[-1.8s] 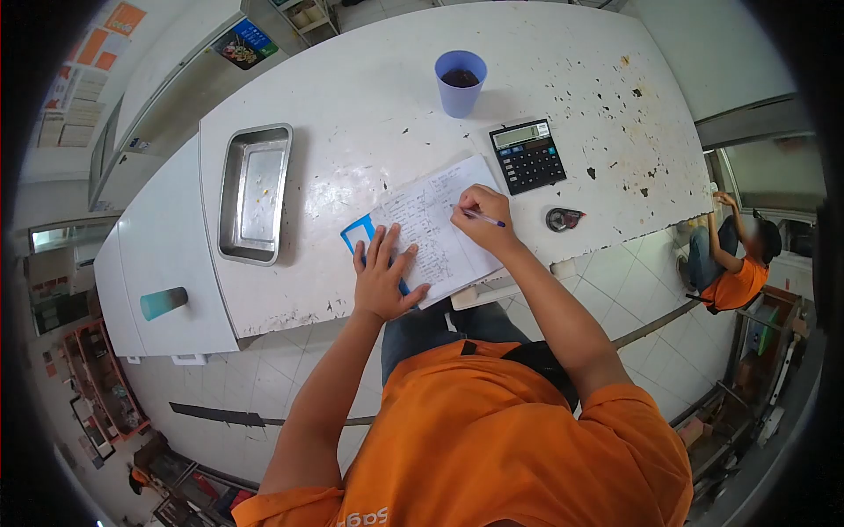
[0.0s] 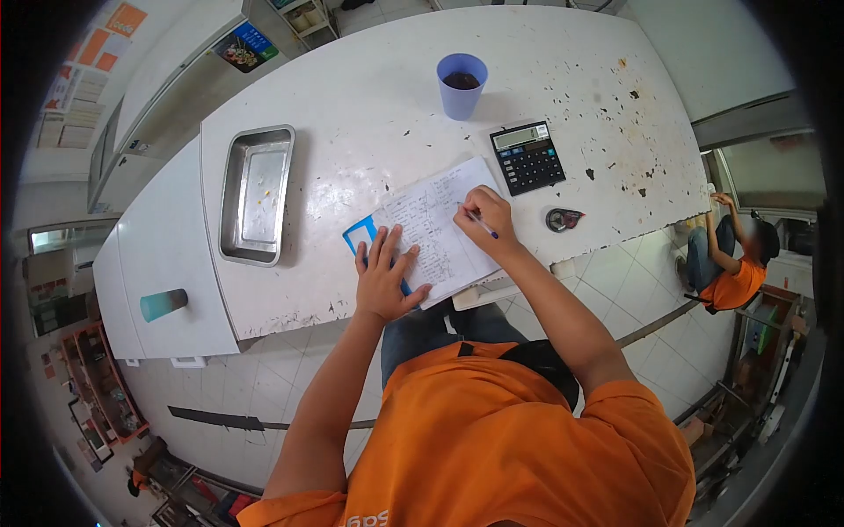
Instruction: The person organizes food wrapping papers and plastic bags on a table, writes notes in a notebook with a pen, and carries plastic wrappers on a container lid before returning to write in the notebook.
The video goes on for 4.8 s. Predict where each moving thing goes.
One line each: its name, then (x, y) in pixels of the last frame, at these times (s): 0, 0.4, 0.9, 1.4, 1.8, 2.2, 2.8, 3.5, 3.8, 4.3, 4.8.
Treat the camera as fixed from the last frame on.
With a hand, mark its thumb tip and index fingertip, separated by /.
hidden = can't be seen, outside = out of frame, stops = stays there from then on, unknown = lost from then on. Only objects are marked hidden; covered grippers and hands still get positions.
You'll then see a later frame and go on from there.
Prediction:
right hand: (462, 210)/(474, 209) (459, 217)/(469, 216) (457, 229)/(468, 225) (459, 229)/(471, 225) (457, 230)/(467, 226) (459, 223)/(471, 220) stops

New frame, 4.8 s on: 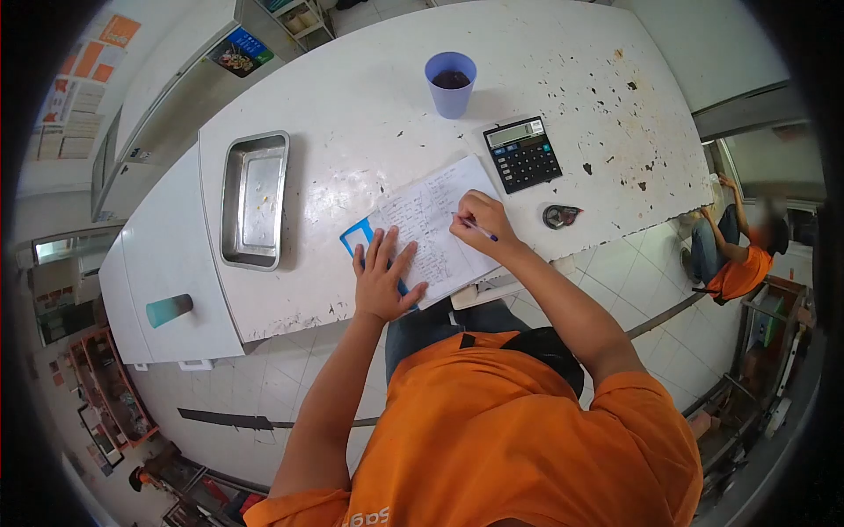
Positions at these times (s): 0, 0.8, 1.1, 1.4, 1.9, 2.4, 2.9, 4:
blue ballpoint pen: (476, 227) (481, 223) (485, 217) (528, 219) (572, 293) (475, 365) (477, 411) hidden
teal plastic cup: (169, 310) (169, 310) (169, 310) (169, 310) (169, 310) (170, 307) (191, 330) hidden
right hand: (456, 221)/(470, 219) (458, 218)/(471, 217) (461, 208)/(473, 210) (501, 196)/(498, 196) (555, 266)/(550, 269) (459, 337)/(461, 338) (465, 393)/(467, 393) (515, 463)/(509, 463)

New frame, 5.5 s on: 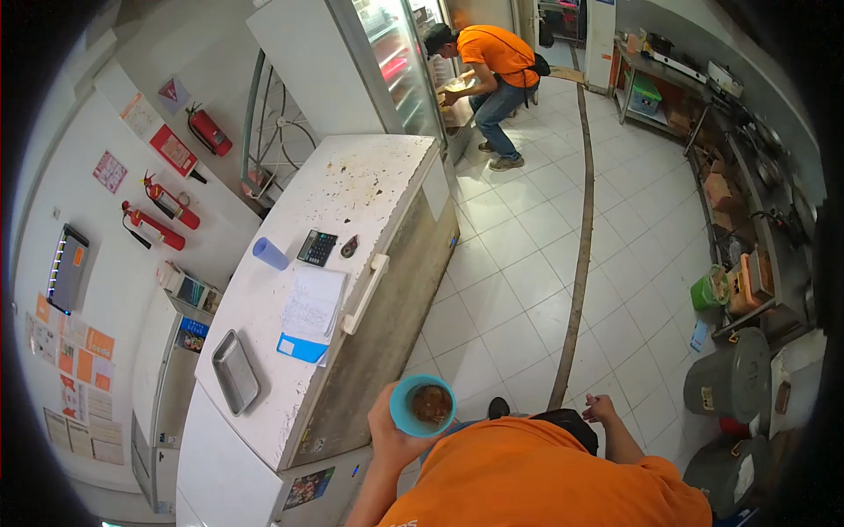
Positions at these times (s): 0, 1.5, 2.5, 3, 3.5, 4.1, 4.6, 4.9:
left hand: (450, 420)/(420, 393) (438, 413)/(413, 392) stops
right hand: (586, 395)/(586, 405) (583, 415)/(585, 425) (576, 404)/(579, 412) (581, 410)/(584, 418) (577, 410)/(582, 413) stops

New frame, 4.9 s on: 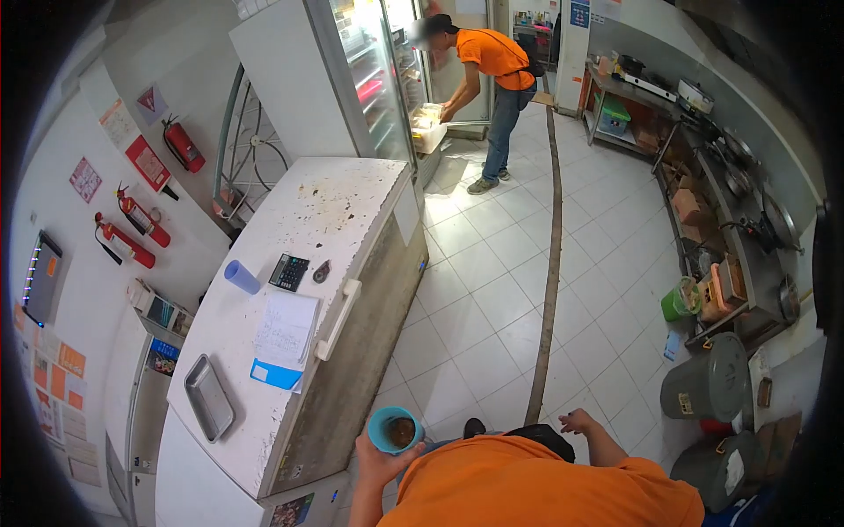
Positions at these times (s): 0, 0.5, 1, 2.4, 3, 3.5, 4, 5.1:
blue ballpoint pen: (567, 419) (562, 417) (566, 421) (479, 301) (400, 276) (394, 219) (324, 240) (287, 297)
teal plastic cup: (394, 430) (401, 432) (410, 431) (327, 370) (272, 325) (260, 337) (256, 333) (261, 374)
left hand: (421, 444)/(402, 425) (427, 447)/(409, 428) (435, 445)/(416, 426) (351, 381)/(328, 361) (286, 325)/(281, 315) (280, 338)/(264, 325) (273, 328)/(254, 320) (275, 364)/(255, 361)
right hand: (557, 420)/(562, 425) (552, 419)/(557, 423) (558, 421)/(562, 428) (464, 297)/(469, 294) (380, 270)/(386, 284) (375, 214)/(381, 197) (312, 242)/(312, 249) (280, 310)/(282, 305)

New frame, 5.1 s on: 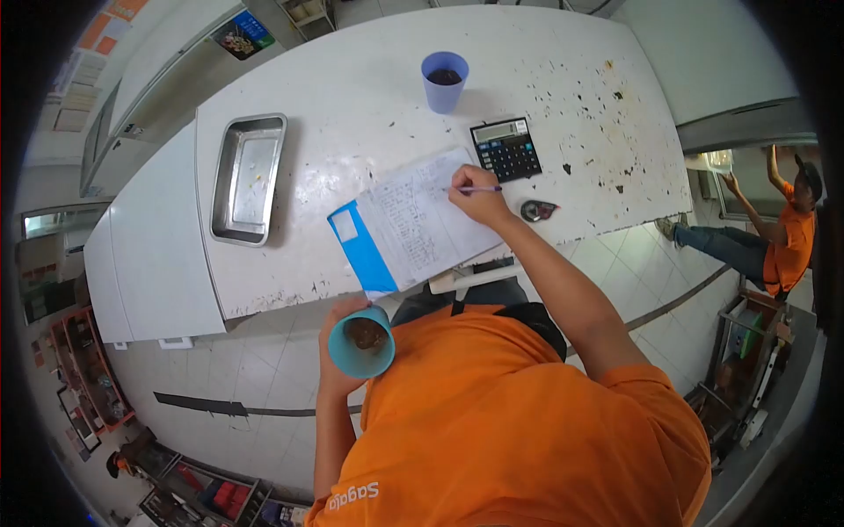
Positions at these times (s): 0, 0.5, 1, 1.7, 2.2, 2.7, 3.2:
blue ballpoint pen: (475, 188) (475, 190) (469, 196) (470, 196) (473, 195) (474, 193) (492, 182)
right hand: (450, 190)/(459, 188) (450, 188)/(457, 186) (450, 188)/(457, 186) (453, 187)/(462, 186) (454, 185)/(464, 184) (458, 184)/(469, 185) (472, 173)/(476, 176)

